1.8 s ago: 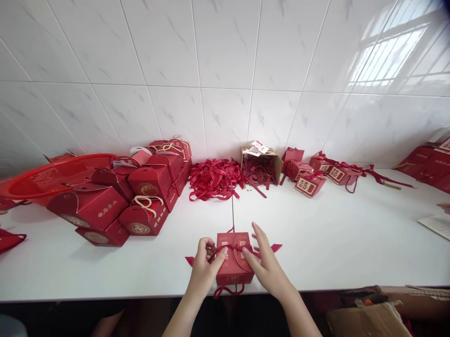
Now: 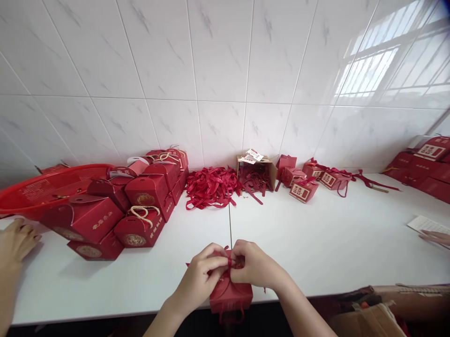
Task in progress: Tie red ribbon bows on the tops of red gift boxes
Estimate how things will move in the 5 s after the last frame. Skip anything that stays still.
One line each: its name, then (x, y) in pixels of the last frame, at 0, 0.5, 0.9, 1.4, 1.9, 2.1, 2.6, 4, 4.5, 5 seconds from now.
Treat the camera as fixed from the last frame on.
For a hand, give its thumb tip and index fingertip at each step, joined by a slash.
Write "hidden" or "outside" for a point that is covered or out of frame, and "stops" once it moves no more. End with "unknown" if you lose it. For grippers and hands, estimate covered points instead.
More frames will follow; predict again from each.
red gift box with red cord handles: (231, 288) (228, 279) (228, 276) (227, 277) (272, 241) (313, 205) (326, 206) hidden hidden hidden
red satin ribbon: (230, 262) (228, 265) (227, 264) (226, 263) (276, 231) (315, 195) (330, 195) hidden hidden hidden
red gift box with beige rope handles: (139, 227) (139, 227) (139, 227) (139, 227) (139, 227) (139, 227) (139, 228) (203, 262) (203, 259) (201, 241)
red satin ribbon: hidden hidden hidden hidden hidden hidden hidden (223, 214) (303, 181) (282, 223)
left hand: (223, 263)/(234, 274) (212, 267)/(213, 273) (210, 259)/(206, 269) (208, 260)/(206, 264) (202, 261)/(200, 252) (199, 257)/(195, 246) (152, 227)/(129, 220) (204, 290)/(185, 247) (201, 280)/(184, 245) (189, 257)/(189, 240)
right hand: (236, 276)/(236, 274) (248, 261)/(248, 263) (251, 267)/(254, 272) (249, 271)/(251, 269) (276, 257)/(296, 229) (292, 242)/(316, 234) (282, 252)/(288, 243) (234, 217)/(231, 218) (339, 183)/(323, 167) (282, 229)/(276, 228)

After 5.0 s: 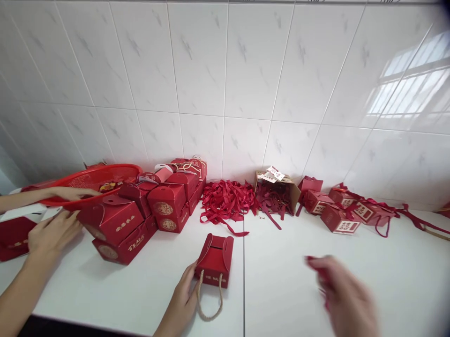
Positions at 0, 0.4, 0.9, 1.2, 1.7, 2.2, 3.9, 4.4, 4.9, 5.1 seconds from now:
red gift box with beige rope handles: (214, 261) (218, 261) (222, 254) (222, 254) (222, 254) (222, 254) (222, 254) (218, 261) stops
red satin ribbon: (314, 263) (344, 329) (348, 329) (349, 327) (346, 321) (348, 329) outside (306, 333) (247, 264) (243, 263)
left hand: (201, 278)/(203, 257) (200, 274)/(200, 253) (202, 272)/(189, 245) (202, 263)/(196, 246) (200, 259)/(200, 250) (197, 262)/(198, 252) (205, 244)/(211, 241) (217, 233)/(219, 237) (220, 247)/(219, 241) (219, 245)/(220, 238)
right hand: (314, 272)/(305, 267) (293, 295)/(286, 280) (295, 290)/(291, 281) (292, 284)/(291, 276) (290, 283)/(290, 274) (291, 286)/(290, 279) (302, 296)/(304, 282) (273, 269)/(272, 264) (243, 239)/(248, 239) (239, 240)/(242, 234)

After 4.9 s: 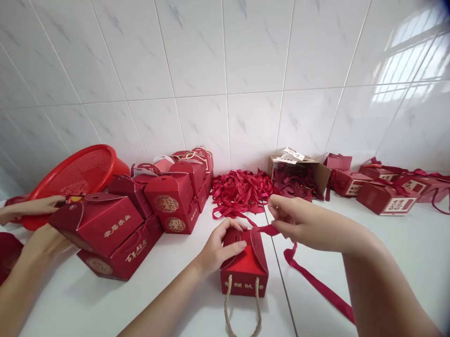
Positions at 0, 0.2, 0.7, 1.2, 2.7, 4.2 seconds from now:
red satin ribbon: (295, 263) (285, 262) (287, 266) (288, 264) (284, 270) (284, 270)
left hand: (245, 242)/(242, 234) (242, 239)/(242, 230) (240, 236)/(240, 212) (239, 234)/(235, 207) (240, 236)/(240, 213) (242, 238)/(244, 227)
right hand: (280, 226)/(289, 225) (271, 229)/(274, 221) (271, 229)/(272, 222) (272, 224)/(276, 217) (264, 233)/(265, 225) (260, 241)/(243, 237)

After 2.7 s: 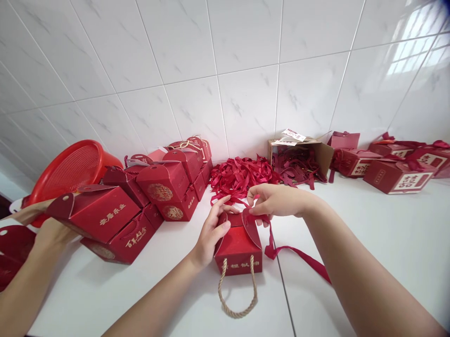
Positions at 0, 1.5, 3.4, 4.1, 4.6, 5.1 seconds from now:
red gift box with beige rope handles: (238, 244) (239, 246) (245, 254) (245, 255) (244, 251) (242, 245)
red satin ribbon: (273, 251) (274, 252) (259, 264) (259, 264) (255, 255) (264, 239)
left hand: (229, 220)/(231, 198) (231, 222)/(235, 211) (218, 210)/(225, 221) (218, 224)/(224, 232) (225, 215)/(224, 223) (215, 202)/(217, 211)
right hand: (253, 216)/(254, 208) (249, 225)/(233, 222) (232, 232)/(232, 221) (229, 230)/(230, 224) (231, 215)/(233, 213) (258, 243)/(269, 223)

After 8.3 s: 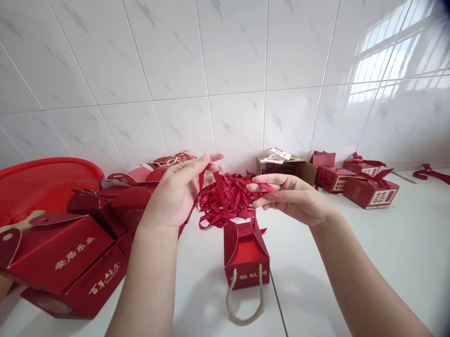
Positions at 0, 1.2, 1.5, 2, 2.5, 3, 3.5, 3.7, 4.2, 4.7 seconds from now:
red gift box with beige rope handles: (246, 256) (273, 279) (265, 271) (264, 271) (265, 269) (265, 269) (265, 269) (265, 269) (267, 273) (257, 270)
red satin ribbon: (243, 206) (290, 229) (282, 228) (277, 234) (267, 241) (264, 239) (261, 236) (261, 236) (258, 209) (254, 247)
left hand: (208, 155)/(213, 169) (235, 196)/(239, 193) (223, 173)/(224, 170) (213, 164)/(214, 159) (247, 172)/(239, 166) (256, 185)/(251, 175) (245, 182)/(245, 178) (242, 179)/(243, 172) (222, 194)/(224, 184) (220, 246)/(217, 243)
right hand: (270, 195)/(256, 181) (342, 137)/(330, 138) (345, 136)/(337, 133) (338, 139)/(328, 140) (270, 178)/(270, 184) (260, 179)/(249, 181) (272, 187)/(251, 191) (271, 188)/(250, 189) (312, 202)/(302, 211) (313, 231)/(302, 225)

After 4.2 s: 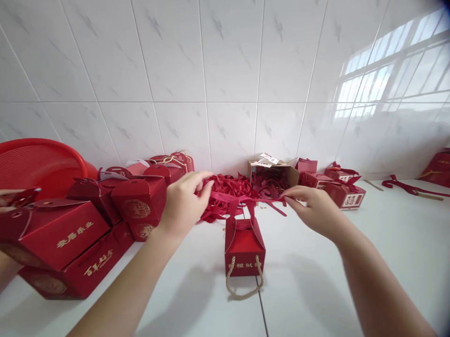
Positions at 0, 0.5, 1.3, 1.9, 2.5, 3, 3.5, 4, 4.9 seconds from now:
red gift box with beige rope handles: (245, 247) (239, 254) (247, 250) (256, 259) (254, 269) stops
red satin ribbon: (243, 200) (238, 236) (245, 235) (249, 235) (250, 238) (253, 249) (254, 249) (251, 250) (250, 252)
left hand: (214, 186)/(216, 178) (209, 233)/(206, 232) (222, 227)/(218, 234) (241, 232)/(244, 234) (241, 245)/(252, 240) (246, 254)/(257, 253) (250, 252)/(254, 253) (231, 249)/(233, 255) (236, 243)/(225, 262)
right hand: (287, 198)/(279, 205) (288, 223)/(281, 220) (267, 228)/(272, 230) (256, 227)/(260, 239) (248, 243)/(253, 249) (259, 257)/(259, 261) (257, 258)/(256, 264) (266, 248)/(272, 252) (263, 233)/(268, 253)

